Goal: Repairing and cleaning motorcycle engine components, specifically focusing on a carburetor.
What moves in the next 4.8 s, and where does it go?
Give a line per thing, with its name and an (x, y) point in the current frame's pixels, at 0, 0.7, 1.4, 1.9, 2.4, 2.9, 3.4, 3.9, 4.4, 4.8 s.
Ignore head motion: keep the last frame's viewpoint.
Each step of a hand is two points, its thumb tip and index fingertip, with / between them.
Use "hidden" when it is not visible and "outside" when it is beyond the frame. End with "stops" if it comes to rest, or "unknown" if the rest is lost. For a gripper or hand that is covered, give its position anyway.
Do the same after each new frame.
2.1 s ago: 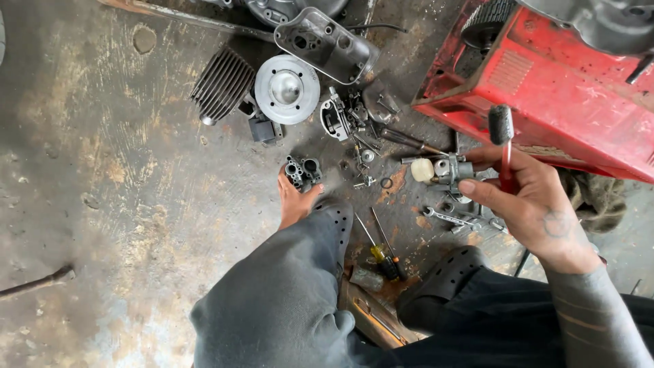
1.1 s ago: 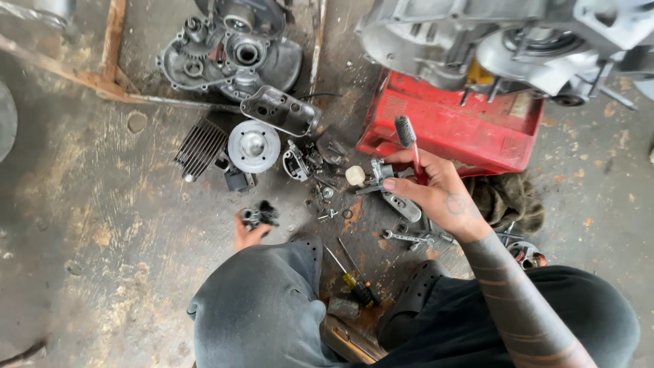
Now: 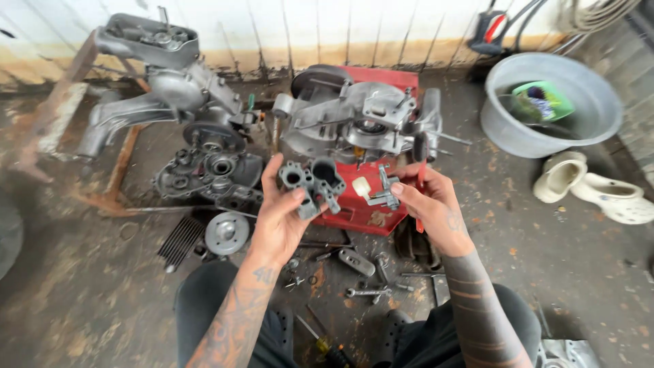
gray metal carburetor body: (311, 184) (341, 191) (343, 195) (344, 194) (347, 195) (349, 197) (348, 195) (345, 196) (345, 200) (343, 201)
carburetor cover with white float: (384, 188) (397, 184) (386, 189) (384, 190) (381, 189) (379, 191) (379, 187) (374, 191) (369, 191) (365, 193)
red-handled cleaning brush: (421, 179) (444, 181) (427, 192) (421, 195) (410, 199) (407, 200) (401, 201) (400, 189) (392, 183) (387, 190)
left hand: (301, 195)/(280, 160) (342, 204)/(331, 161) (350, 209)/(335, 168) (354, 209)/(336, 168) (358, 212)/(339, 171) (363, 216)/(344, 174) (361, 211)/(343, 175) (361, 207)/(335, 174) (350, 194)/(338, 187) (351, 191)/(340, 187)
right hand: (394, 188)/(392, 179) (403, 194)/(412, 175) (391, 200)/(399, 181) (385, 203)/(395, 182) (380, 204)/(397, 187) (376, 208)/(388, 184) (372, 204)/(380, 185) (370, 200)/(375, 189) (380, 203)/(363, 175) (360, 218)/(367, 198)

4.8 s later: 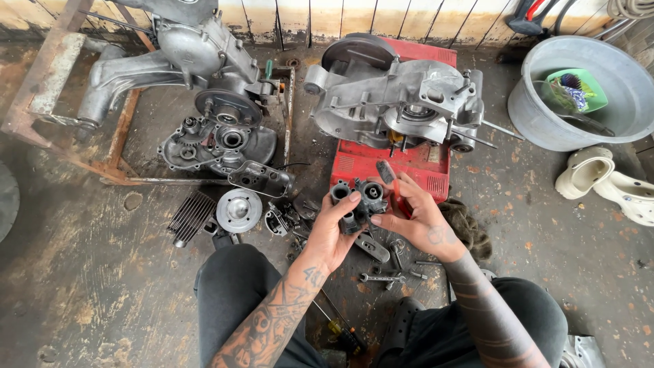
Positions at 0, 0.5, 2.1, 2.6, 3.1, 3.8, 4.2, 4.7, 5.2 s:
gray metal carburetor body: (349, 203) (343, 202) (348, 199) (517, 243) (461, 203) (290, 238) (285, 247) stops
carburetor cover with white float: (373, 195) (366, 196) (373, 199) (422, 201) (481, 204) (309, 221) (301, 231) stops
red-handled cleaning brush: (396, 192) (398, 196) (399, 236) hidden hidden (353, 276) (360, 284) (367, 281) (370, 283)
left hand: (358, 193)/(346, 188) (363, 198)/(339, 183) (375, 201)/(343, 185) (530, 276)/(519, 237) (468, 236)/(459, 196) (295, 227)/(292, 217) (292, 228)/(283, 231) (282, 236)/(287, 232) (283, 237)/(287, 232)
right hand: (368, 221)/(376, 200) (372, 223)/(376, 198) (411, 196)/(408, 196) unknown

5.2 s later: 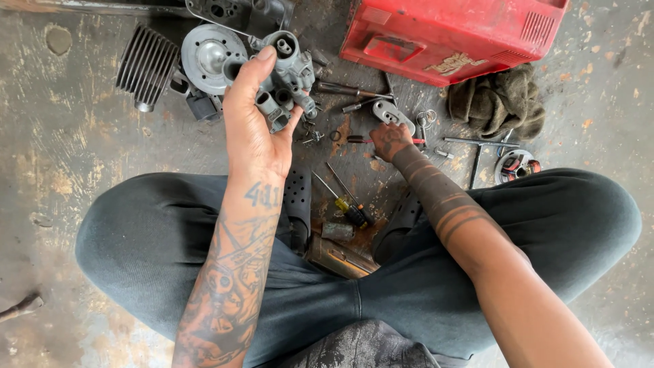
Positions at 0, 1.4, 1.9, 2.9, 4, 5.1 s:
gray metal carburetor body: (262, 87) (243, 75) (237, 76) (263, 72) (296, 50) (291, 46)
carburetor cover with white float: (288, 55) (290, 52) (288, 51) (319, 67) (358, 57) (354, 55)
red-handled cleaning brush: (384, 140) (368, 156) stops
yellow and black screwdriver: (342, 204) (342, 204) (334, 193) hidden outside (606, 113)
left hand: (261, 63)/(269, 55) (292, 46)/(228, 49) (291, 52)/(224, 48) (322, 74)/(236, 33) (351, 78)/(260, 2) (346, 74)/outside
right hand: (378, 142)/(378, 139) (341, 188)/(343, 178) (345, 211)/(333, 187) (483, 167)/(499, 66) (641, 165)/outside (619, 142)/outside

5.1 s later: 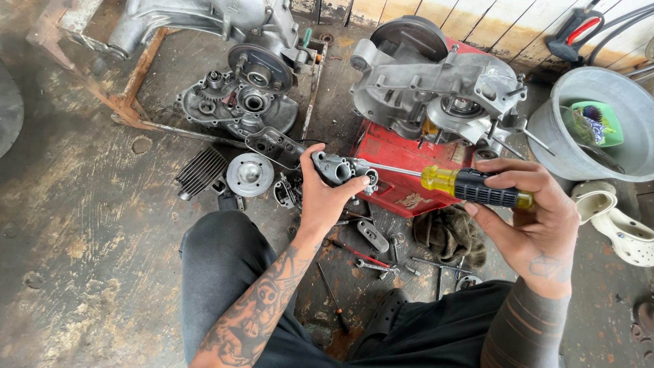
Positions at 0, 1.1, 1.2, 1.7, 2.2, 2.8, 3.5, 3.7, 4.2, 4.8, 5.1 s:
gray metal carburetor body: (336, 169) (338, 169) (338, 169) (343, 173) stops
carburetor cover with white float: (366, 177) (369, 178) (369, 178) (372, 181) (375, 185) stops
yellow and black screwdriver: (440, 180) (442, 181) (441, 182) (440, 187) (441, 188) (439, 189) (447, 188) (447, 190) (442, 193) (442, 196) (439, 200)
left hand: (361, 184)/(326, 148) (364, 185)/(328, 149) (364, 185)/(328, 148) (368, 189)/(331, 149) (371, 192)/(334, 151) stops
right hand: (470, 209)/(493, 184) (472, 211)/(496, 186) (470, 211)/(494, 185) (467, 220)/(490, 194) (468, 223)/(491, 194) (467, 225)/(490, 195) (471, 211)/(516, 180) (474, 201)/(513, 180) (471, 223)/(501, 201) (472, 231)/(505, 209) (472, 235)/(497, 215)

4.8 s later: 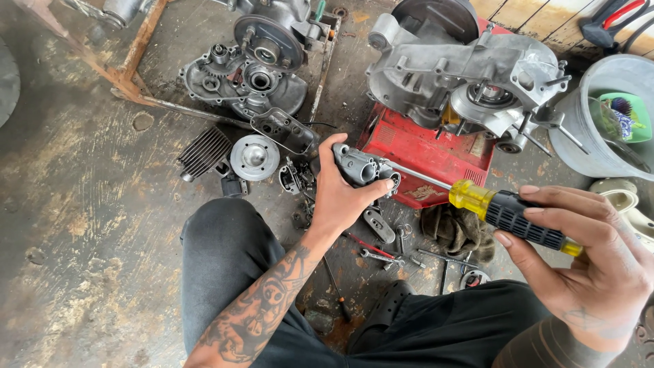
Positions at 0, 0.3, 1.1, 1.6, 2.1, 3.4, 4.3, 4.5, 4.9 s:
yellow and black screwdriver: (469, 197) (466, 202) (454, 211) (454, 211) (459, 201) (465, 194) stops
right hand: (498, 236)/(539, 216) (497, 240)/(530, 222) (484, 261)/(499, 245) (484, 255)/(499, 241) (483, 222)/(521, 200) (511, 224)/(561, 163) (509, 203)/(560, 161) (513, 215)/(530, 171) (503, 204)/(532, 185)

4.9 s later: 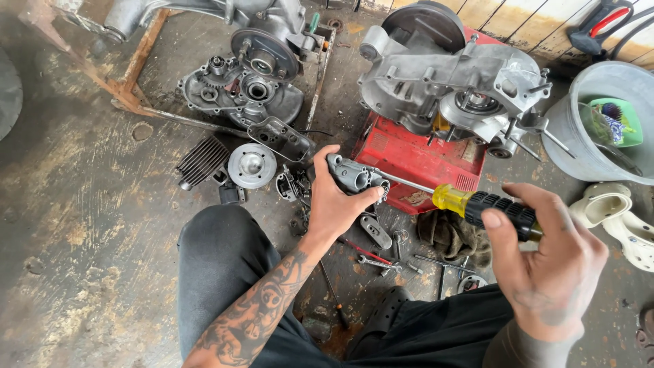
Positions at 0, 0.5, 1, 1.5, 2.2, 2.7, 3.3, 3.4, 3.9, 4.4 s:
right hand: (488, 206)/(515, 187) (488, 231)/(536, 173) (503, 205)/(542, 170) (492, 224)/(526, 164) (493, 225)/(535, 163) (494, 209)/(532, 167) (491, 224)/(551, 171) (498, 201)/(550, 163) (484, 222)/(533, 161) (482, 222)/(529, 169)

